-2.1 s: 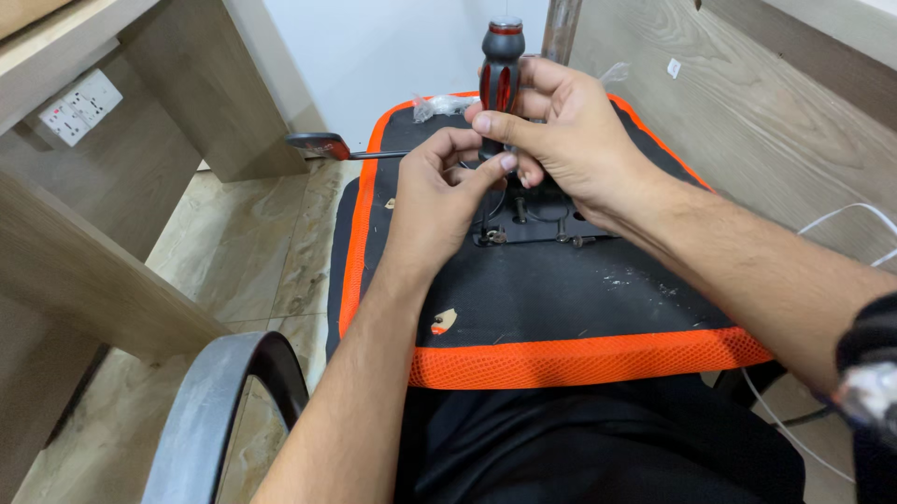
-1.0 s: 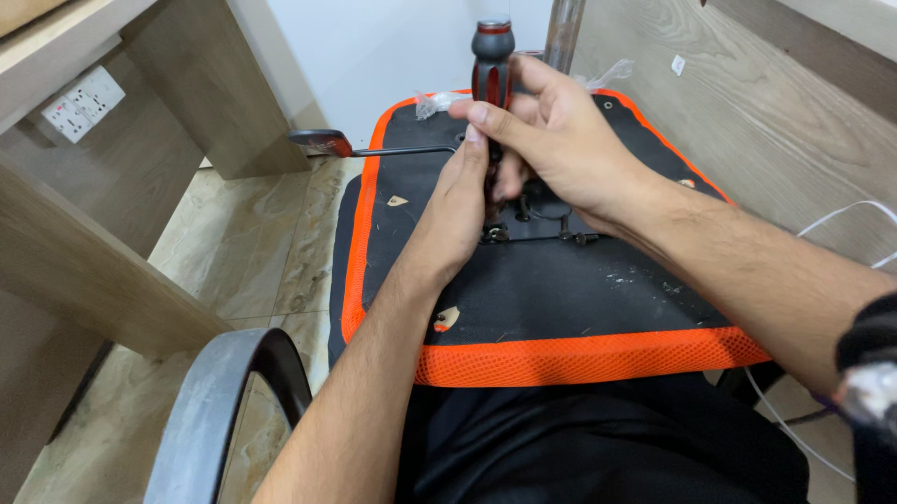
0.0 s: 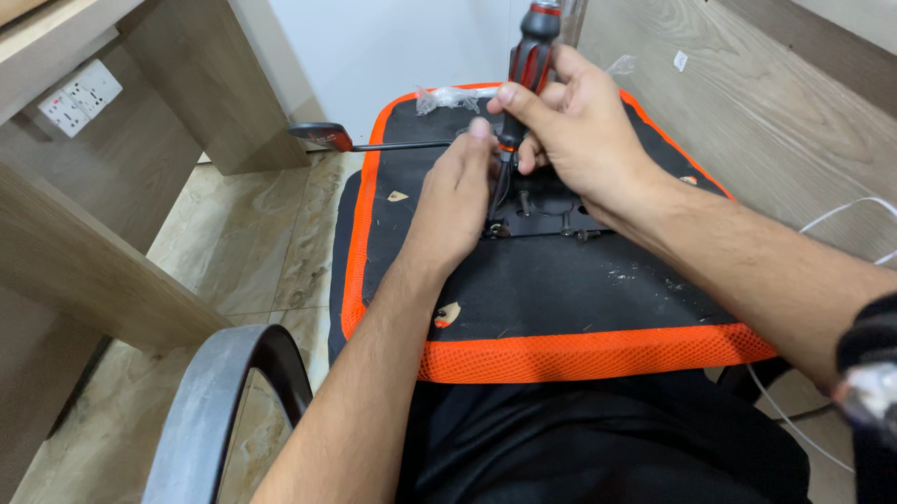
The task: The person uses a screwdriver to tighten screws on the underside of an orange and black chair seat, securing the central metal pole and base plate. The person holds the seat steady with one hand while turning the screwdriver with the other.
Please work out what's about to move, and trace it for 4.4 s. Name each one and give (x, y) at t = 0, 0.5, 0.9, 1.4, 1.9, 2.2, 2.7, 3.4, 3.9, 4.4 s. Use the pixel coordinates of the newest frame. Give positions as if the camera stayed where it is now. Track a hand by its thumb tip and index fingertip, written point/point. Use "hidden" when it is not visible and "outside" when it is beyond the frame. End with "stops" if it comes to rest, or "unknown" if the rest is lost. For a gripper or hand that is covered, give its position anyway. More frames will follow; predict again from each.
red and black screwdriver: (517, 112) (580, 89) (648, 128) (686, 146) (696, 162) (695, 178) (686, 188) (753, 163) (743, 174) (700, 195)
left hand: (477, 124)/(498, 159) (502, 198)/(510, 191) (515, 242)/(529, 214) (576, 234)/(554, 193) (620, 241)/(595, 199) (612, 241)/(597, 206) (606, 236)/(597, 207) (587, 241)/(573, 230) (601, 255)/(578, 228) (595, 259)/(559, 208)
right hand: (507, 86)/(510, 68) (588, 36)/(585, 42) (640, 76)/(641, 98) (671, 103)/(657, 119) (694, 117)/(668, 134) (672, 140)/(659, 154) (658, 151)/(659, 165) (737, 117)/(726, 148) (733, 143)/(715, 146) (684, 167)/(668, 180)

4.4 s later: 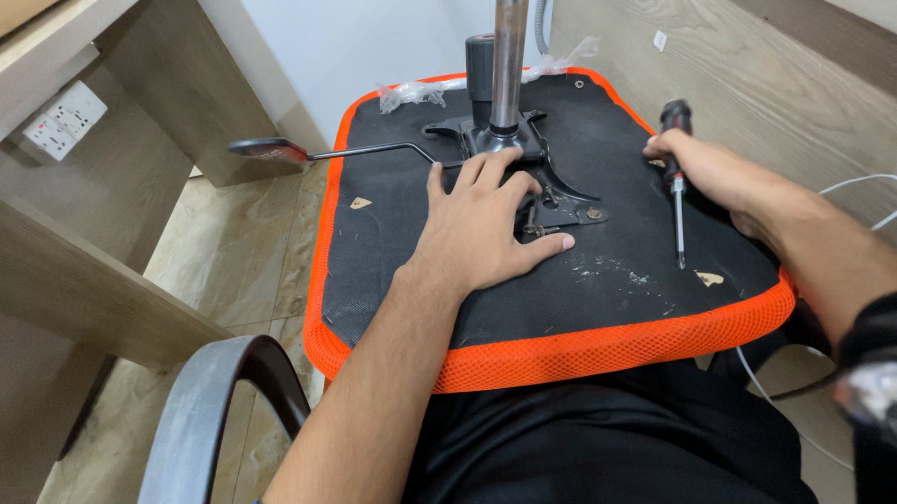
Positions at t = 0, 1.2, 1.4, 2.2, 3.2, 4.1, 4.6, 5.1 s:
red and black screwdriver: (676, 175) (628, 176) (631, 174) (711, 99) (607, 169) (695, 116) (689, 120) (692, 138)
orange and black chair seat with metal pole: (510, 213) (486, 200) (494, 199) stops
left hand: (567, 250)/(530, 199) (508, 231)/(485, 174) (513, 237)/(499, 175) (540, 185)/(524, 183) (570, 150)/(574, 157) (531, 184)/(523, 159) (553, 194)/(518, 179) (544, 193)/(520, 172)
right hand: (657, 147)/(644, 162) (616, 142)/(609, 169) (612, 136)/(600, 161) (694, 66)/(681, 72) (590, 180)/(579, 139) (654, 122)/(664, 114) (658, 129)/(668, 115) (664, 159)/(676, 144)

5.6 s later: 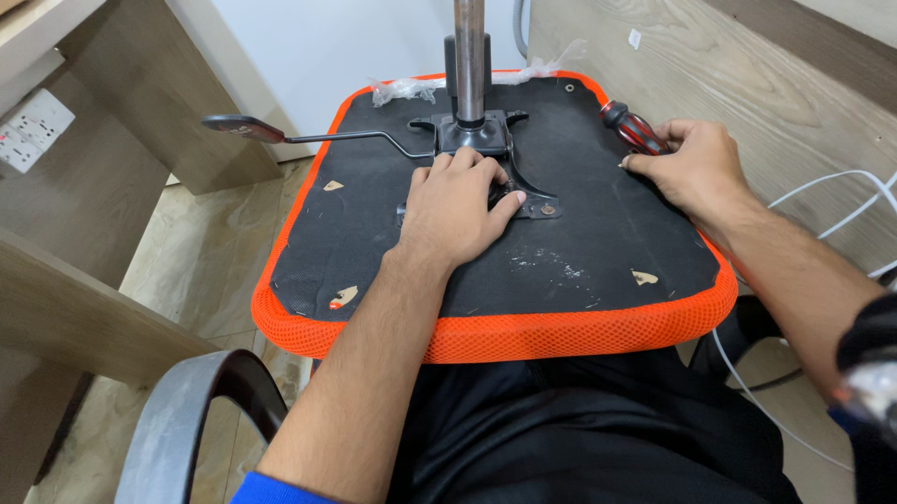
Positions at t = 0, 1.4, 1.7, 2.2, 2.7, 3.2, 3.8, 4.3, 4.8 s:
red and black screwdriver: (656, 146) (659, 144) (656, 146) (655, 143) (658, 141) (666, 132) (720, 58) (703, 43) (700, 53)
right hand: (628, 168)/(642, 148) (628, 160)/(635, 150) (629, 164)/(642, 149) (625, 163)/(635, 156) (620, 159)/(635, 154) (633, 141)/(645, 131) (699, 43)/(707, 27) (692, 34)/(727, 3) (693, 46)/(723, 15)

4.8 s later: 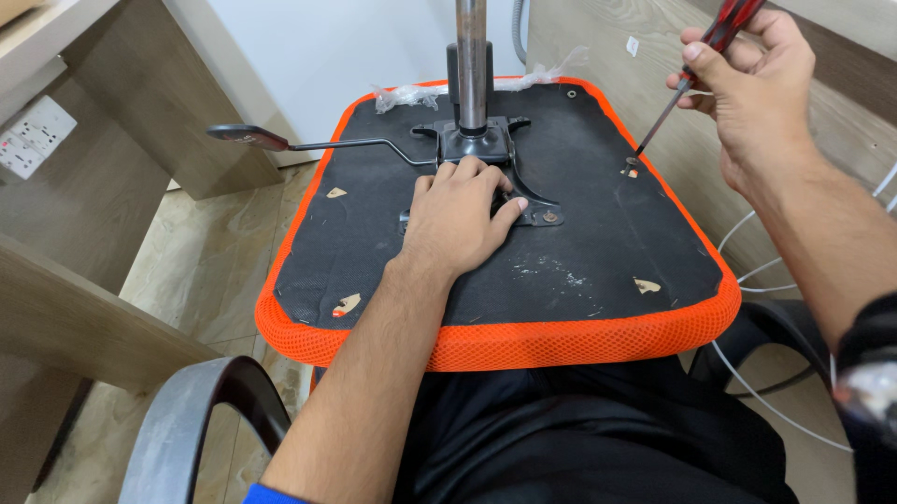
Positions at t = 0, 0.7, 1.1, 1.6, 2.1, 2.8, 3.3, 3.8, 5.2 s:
red and black screwdriver: (701, 59) (682, 62) (670, 65) (667, 68) (673, 68) (673, 58) (671, 59) (691, 60) (688, 69)
right hand: (694, 52)/(724, 22) (689, 54)/(687, 22) (671, 61)/(675, 29) (664, 66)/(664, 40) (667, 60)/(677, 35) (660, 67)/(661, 48) (650, 70)/(661, 56) (676, 70)/(689, 28) (662, 78)/(688, 0)

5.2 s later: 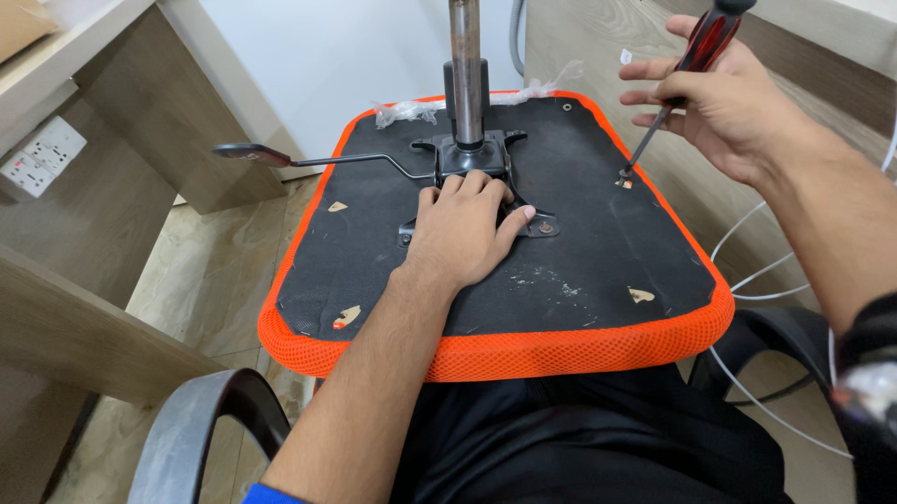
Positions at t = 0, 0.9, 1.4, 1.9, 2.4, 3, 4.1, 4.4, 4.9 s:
red and black screwdriver: (681, 84) (660, 75) (675, 74) (676, 73) (674, 77) (673, 72) (679, 72) (661, 69) (663, 76)
left hand: (527, 212)/(501, 203) (525, 213)/(500, 201) (526, 211)/(501, 201) (525, 211)/(501, 202) (528, 212)/(503, 201) (526, 213)/(502, 201) (525, 215)/(504, 202) (530, 210)/(503, 197) (560, 212)/(539, 187)
right hand: (656, 94)/(679, 19) (631, 86)/(623, 63) (639, 83)/(629, 57) (635, 71)/(639, 48) (629, 81)/(621, 85) (625, 60)/(635, 63) (642, 87)/(622, 67) (650, 83)/(639, 52) (653, 92)/(658, 38)

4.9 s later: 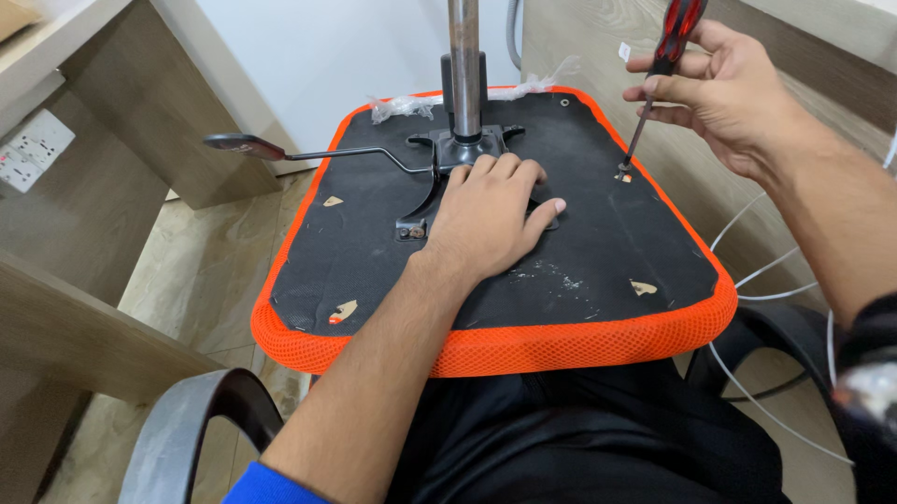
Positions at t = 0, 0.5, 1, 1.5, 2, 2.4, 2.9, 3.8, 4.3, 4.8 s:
red and black screwdriver: (660, 70) (658, 70) (678, 76) (676, 69) (664, 70) (660, 65) (660, 70) (646, 73) (648, 71) (662, 66)
left hand: (557, 207)/(535, 182) (553, 213)/(532, 199) stops
right hand: (650, 86)/(655, 32) (643, 91)/(650, 45) (639, 79)/(632, 52) (638, 35)/(635, 60) (624, 57)/(628, 58) (643, 46)/outside (666, 12)/outside (649, 41)/outside (648, 45)/outside (660, 30)/outside

